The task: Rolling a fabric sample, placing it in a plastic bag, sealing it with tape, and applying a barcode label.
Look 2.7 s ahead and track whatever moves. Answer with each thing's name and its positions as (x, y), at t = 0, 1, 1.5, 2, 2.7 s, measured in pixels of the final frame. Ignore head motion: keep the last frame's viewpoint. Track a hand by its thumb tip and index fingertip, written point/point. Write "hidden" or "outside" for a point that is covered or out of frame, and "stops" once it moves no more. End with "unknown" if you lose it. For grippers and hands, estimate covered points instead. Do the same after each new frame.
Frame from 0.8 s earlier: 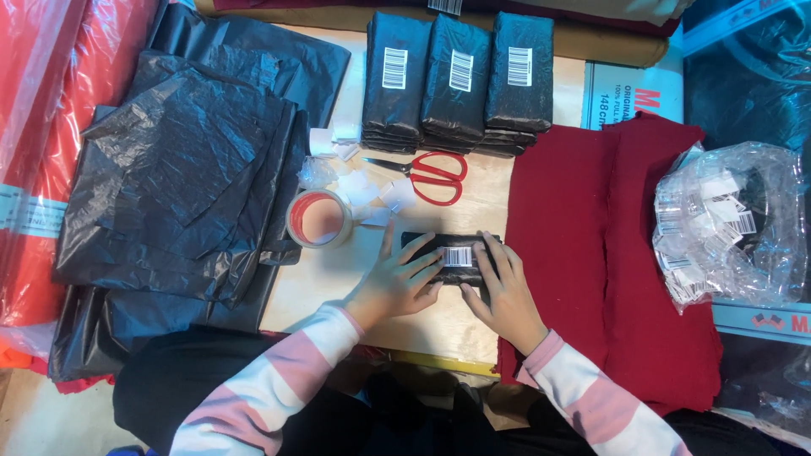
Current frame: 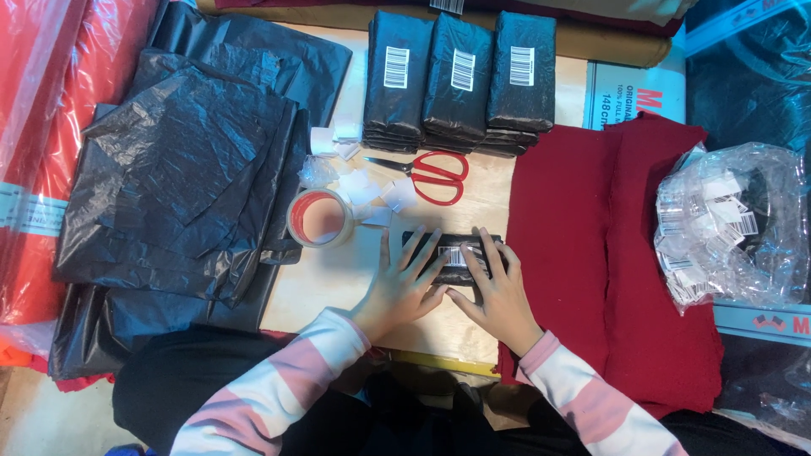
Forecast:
left hand: (444, 282)/(449, 254) (442, 280)/(452, 250) (440, 280)/(434, 276) (440, 281)/(440, 274) (437, 267)/(440, 247)

